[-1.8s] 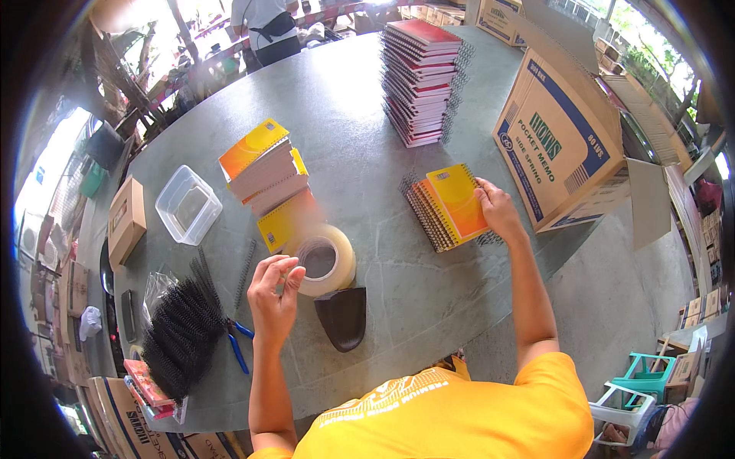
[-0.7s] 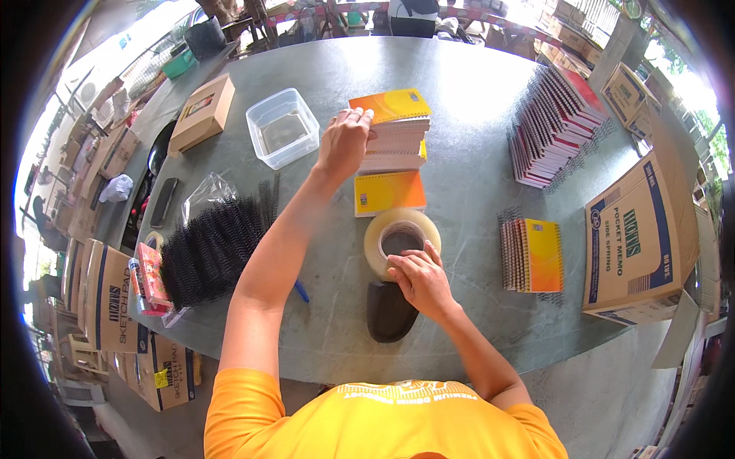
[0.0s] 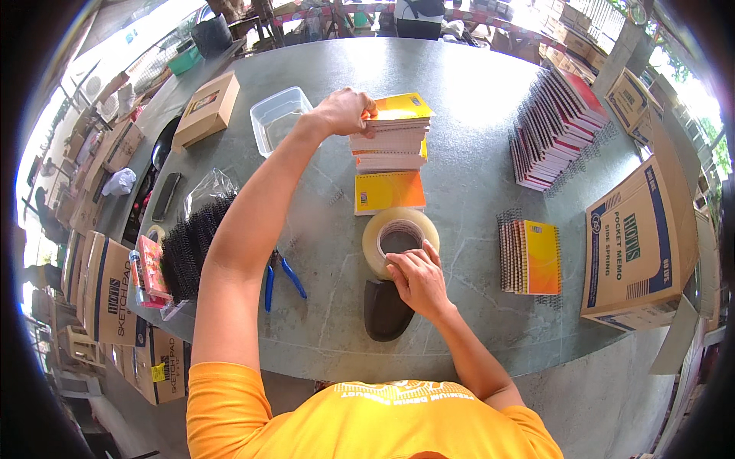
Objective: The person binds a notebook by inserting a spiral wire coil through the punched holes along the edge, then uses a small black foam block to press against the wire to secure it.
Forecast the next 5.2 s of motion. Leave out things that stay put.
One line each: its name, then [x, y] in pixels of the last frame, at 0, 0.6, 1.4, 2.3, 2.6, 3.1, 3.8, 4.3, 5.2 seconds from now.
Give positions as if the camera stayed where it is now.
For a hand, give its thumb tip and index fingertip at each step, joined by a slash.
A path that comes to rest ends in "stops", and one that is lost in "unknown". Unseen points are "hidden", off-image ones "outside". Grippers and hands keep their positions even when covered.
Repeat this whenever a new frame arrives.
yellow-orange notebook: [399, 109] [399, 109] [398, 114] [407, 120] [399, 121] [377, 136] [402, 225] [397, 227] [404, 231]
black spiral wire coil: [337, 203] [337, 203] [337, 203] [337, 203] [337, 203] [337, 203] [337, 203] [337, 203] [305, 186]
left hand: [364, 134]/[373, 114] [365, 132]/[368, 113] [362, 117]/[369, 116] [356, 131]/[355, 133] [361, 133]/[355, 133] [369, 126]/[355, 100] [389, 234]/[383, 222] [390, 241]/[385, 229] [303, 193]/[312, 184]
right hand: [391, 269]/[389, 259] [391, 270]/[388, 259] [392, 271]/[389, 259] [368, 140]/[361, 123] [372, 137]/[361, 126] [378, 140]/[372, 126] [411, 230]/[419, 212] [397, 230]/[416, 200] [367, 230]/[383, 226]

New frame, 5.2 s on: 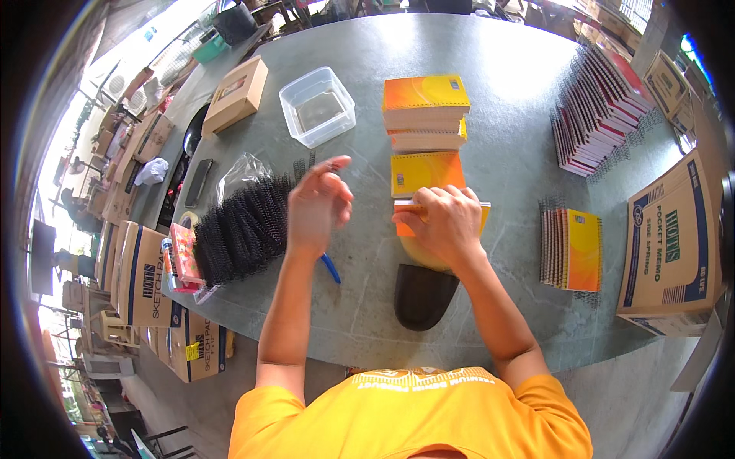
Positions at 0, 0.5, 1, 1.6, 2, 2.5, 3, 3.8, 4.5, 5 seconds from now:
yellow-orange notebook: [441, 216] [443, 212] [442, 212] [441, 216] [438, 218] [441, 219] [442, 222] [456, 219] [445, 224] [454, 228]
black foam block: [424, 297] [424, 297] [424, 297] [424, 297] [424, 297] [376, 236] [382, 207] [433, 238] [428, 294] [428, 294]
black spiral wire coil: [334, 170] [348, 204] [384, 207] [389, 208] [389, 208] [403, 212] [417, 216] [428, 216] [440, 217] [454, 227]
left hand: [333, 177]/[342, 167] [358, 207]/[346, 194] [384, 217]/[384, 206] [389, 212]/[386, 200] [403, 226]/[389, 201] [356, 238]/[357, 205] [356, 211]/[355, 180] [411, 231]/[425, 202] [430, 224]/[426, 205] [453, 235]/[448, 219]
right hand: [402, 214]/[419, 210] [420, 212]/[423, 207] [417, 215]/[416, 204] [419, 218]/[424, 211] [446, 221]/[449, 207] [442, 226]/[438, 210] [443, 229]/[439, 213] [442, 229]/[435, 213] [453, 229]/[447, 211] [459, 237]/[463, 223]

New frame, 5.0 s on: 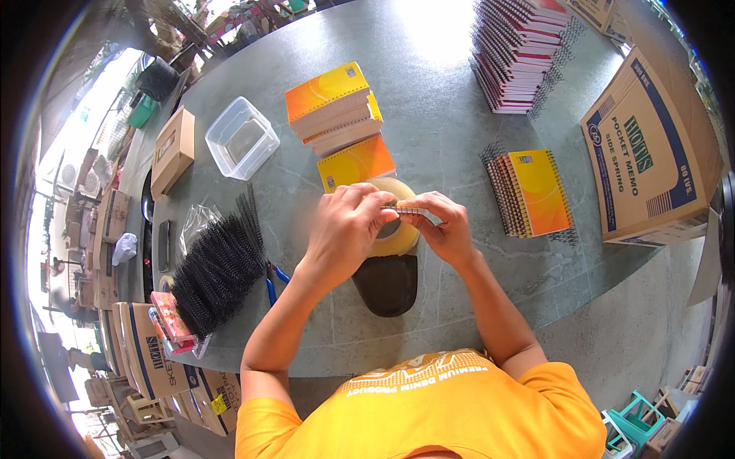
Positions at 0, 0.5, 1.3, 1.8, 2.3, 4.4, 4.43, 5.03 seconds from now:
yellow-orange notebook: [392, 212] [404, 213] [384, 210] [550, 185] [540, 188] stops
yellow-orange notebook: [326, 91] [326, 91] [326, 91] [326, 91] [326, 91] [387, 207] [386, 202] [387, 214]
black spiral wire coil: [395, 210] [404, 211] [384, 208] [529, 189] [517, 193] stops
left hand: [390, 220]/[381, 206] [417, 216]/[410, 195] [351, 226]/[349, 198] [356, 209]/[350, 185] [368, 211]/[370, 199] [363, 227]/[355, 209] [364, 226]/[357, 207] [362, 229]/[361, 214]
right hand: [402, 219]/[400, 204] [407, 219]/[406, 204] [400, 219]/[396, 203] [541, 226]/[540, 201] [526, 238]/[528, 210] [390, 212]/[392, 197] [390, 213]/[392, 198] [360, 232]/[354, 212]

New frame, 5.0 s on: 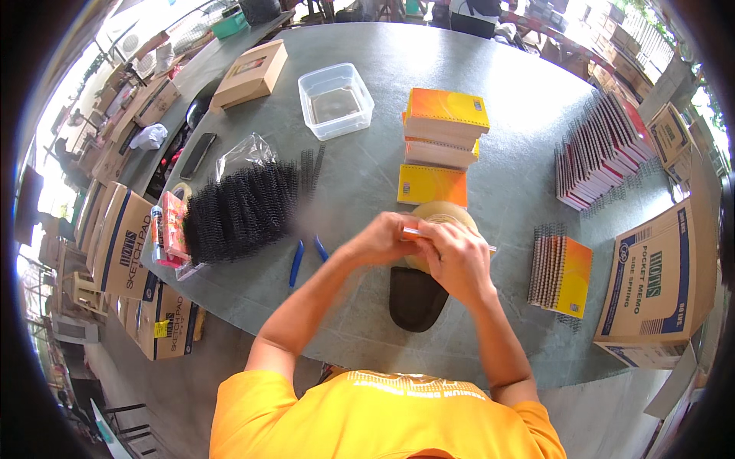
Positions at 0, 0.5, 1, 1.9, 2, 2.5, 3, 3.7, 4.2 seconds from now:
yellow-orange notebook: [442, 239] [455, 218] [451, 225] [450, 227] [450, 227] [451, 229] [466, 231] [451, 231] [443, 227]
black spiral wire coil: hidden [299, 181] [342, 172] [399, 213] [399, 212] [400, 212] [397, 224] [402, 214] [368, 199]
left hand: [417, 241]/[422, 228] [332, 194]/[321, 189] [345, 177]/[337, 172] [398, 218]/[401, 210] [396, 217]/[398, 209] [404, 216]/[401, 199] [489, 411]/[562, 361] [402, 225]/[400, 211] [413, 236]/[401, 218]
right hand: [424, 244]/[430, 224] [441, 219]/[436, 214] [434, 222]/[432, 219] [428, 223]/[426, 218] [429, 224]/[425, 217] [431, 227]/[424, 221] [430, 227]/[428, 220] [436, 230]/[434, 219] [446, 236]/[448, 225]

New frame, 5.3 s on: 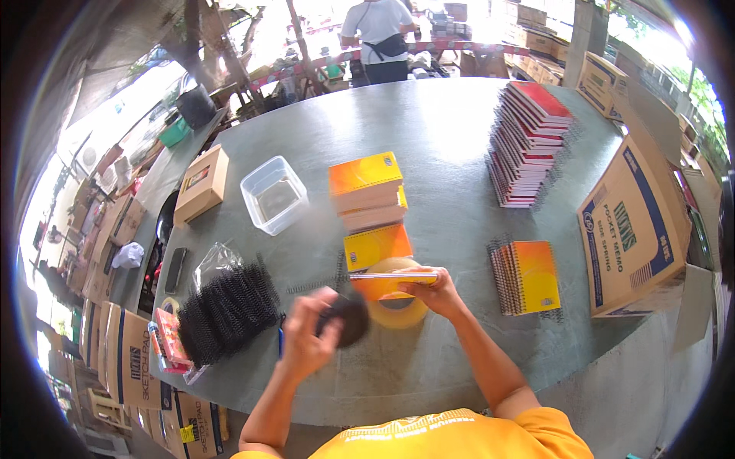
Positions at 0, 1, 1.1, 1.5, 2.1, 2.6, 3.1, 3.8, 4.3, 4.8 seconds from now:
yellow-orange notebook: [394, 282] [406, 279] [409, 284] [410, 280] [421, 285] [405, 289] [408, 288] [392, 289] [424, 274] [534, 275]
black foam block: [343, 319] [371, 305] [364, 290] [380, 305] [399, 308] [390, 357] stops
black spiral wire coil: [322, 285] [340, 274] [341, 274] [343, 277] [423, 279] [408, 286] [414, 284] [432, 291] [422, 268] [515, 276]
left hand: [343, 322]/[333, 298] [352, 292]/[352, 264] [353, 293]/[353, 265] [365, 303]/[368, 276] [384, 301]/[390, 280] [397, 310]/[394, 288] [411, 292]/[405, 276] [432, 290]/[433, 285] [400, 288]/[393, 269] [489, 312]/[500, 294]
right hand: [402, 287]/[397, 276] [400, 289]/[394, 278] [399, 290]/[394, 278] [402, 291]/[396, 280] [401, 294]/[395, 281] [412, 293]/[405, 278] [417, 291]/[414, 281] [422, 294]/[419, 286] [447, 278]/[452, 261] [555, 269]/[559, 249]

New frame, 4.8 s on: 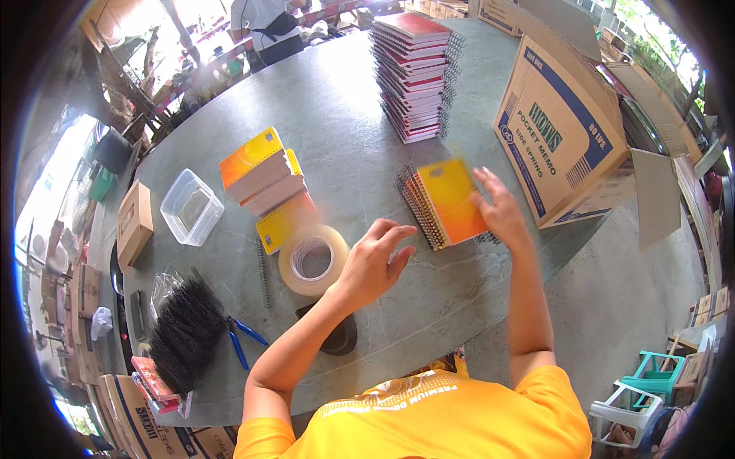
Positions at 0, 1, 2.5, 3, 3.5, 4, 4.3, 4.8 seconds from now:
yellow-orange notebook: [252, 156] [252, 156] [306, 265] [304, 256] stops
black spiral wire coil: [263, 273] [263, 273] [263, 273] [255, 276] [236, 310] [255, 275] [252, 279] [252, 272]
left hand: [407, 253]/[412, 232] [275, 251]/[277, 232] [310, 277]/[305, 264] [269, 300]/[259, 305] [240, 280]/[240, 263] [264, 275]/[273, 277] [259, 271]/[270, 280] [263, 278]/[254, 271]
right hand: [473, 189]/[474, 167] [458, 207]/[449, 196] [296, 262]/[289, 228] [290, 260]/[286, 256] [291, 256]/[288, 253] [289, 256]/[278, 253] [289, 260]/[279, 259] [270, 269]/[274, 260]

